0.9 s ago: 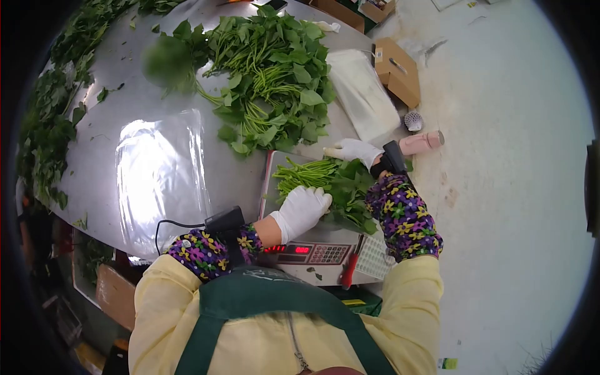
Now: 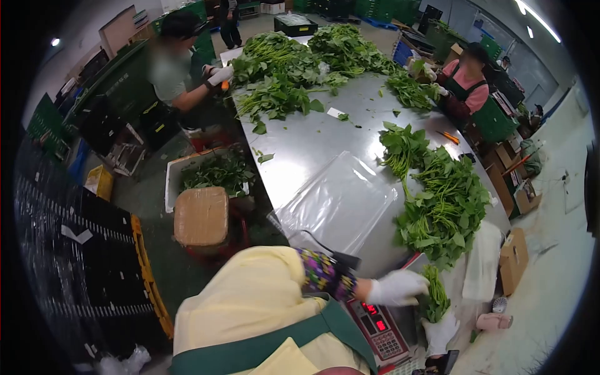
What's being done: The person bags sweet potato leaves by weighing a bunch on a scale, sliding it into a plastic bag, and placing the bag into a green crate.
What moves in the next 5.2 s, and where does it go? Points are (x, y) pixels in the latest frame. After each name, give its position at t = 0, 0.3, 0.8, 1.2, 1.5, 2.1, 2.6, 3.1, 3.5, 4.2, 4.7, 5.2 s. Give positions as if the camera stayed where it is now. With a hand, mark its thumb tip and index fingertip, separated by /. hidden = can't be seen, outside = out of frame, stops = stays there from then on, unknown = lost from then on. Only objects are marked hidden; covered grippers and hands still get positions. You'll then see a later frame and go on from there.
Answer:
bunch of sweet potato leaves: (434, 298) (431, 298) (352, 280) (337, 275) (335, 266) (341, 249) (390, 233) (390, 236) (394, 250) (415, 245) (429, 221) (421, 232)
clear plastic bag: (337, 204) (337, 204) (345, 207) (346, 210) (348, 214) (344, 218) (397, 232) (391, 234) (387, 248) (405, 240) (424, 228) (423, 232)
clear plastic strip with white label: hidden hidden hidden hidden hidden hidden hidden hidden hidden hidden (479, 233) (510, 242)
left hand: (413, 300)/(423, 290) (335, 251)/(346, 240) (329, 243)/(331, 236) (341, 233)/(339, 230) (352, 229)/(352, 227) (355, 282)/(355, 277) (346, 241)/(358, 229) (371, 226)/(386, 247) (371, 238)/(388, 265) (409, 227)/(421, 228) (407, 219)/(403, 206) (398, 223)/(410, 216)
right hand: (421, 322)/(449, 304) (424, 319)/(450, 303) (340, 299)/(370, 292) (324, 294)/(353, 288) (323, 283)/(351, 278) (333, 268)/(342, 268) (375, 242)/(395, 240) (393, 223)/(407, 227) (373, 262)/(407, 241) (418, 288)/(421, 280) (503, 248)/(504, 236) (551, 267)/(552, 253)

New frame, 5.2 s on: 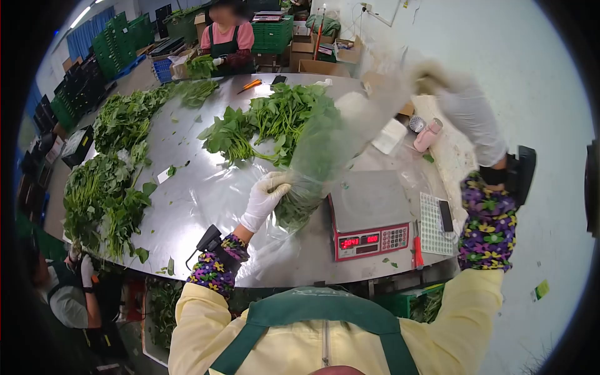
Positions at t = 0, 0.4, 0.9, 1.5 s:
bunch of sweet potato leaves: (307, 173) (275, 170) (254, 176) (304, 196)
clear plastic bag: (309, 169) (277, 168) (258, 176) (306, 192)
clear plastic strip with white label: (373, 111) (395, 141) (357, 172) hidden
left hand: (288, 190)/(288, 175) (239, 146)/(247, 143) (208, 143)/(215, 139) (279, 154)/(286, 157)
right hand: (427, 86)/(417, 77) (484, 145)/(480, 138) (412, 212)/(408, 195) (351, 189)/(343, 197)

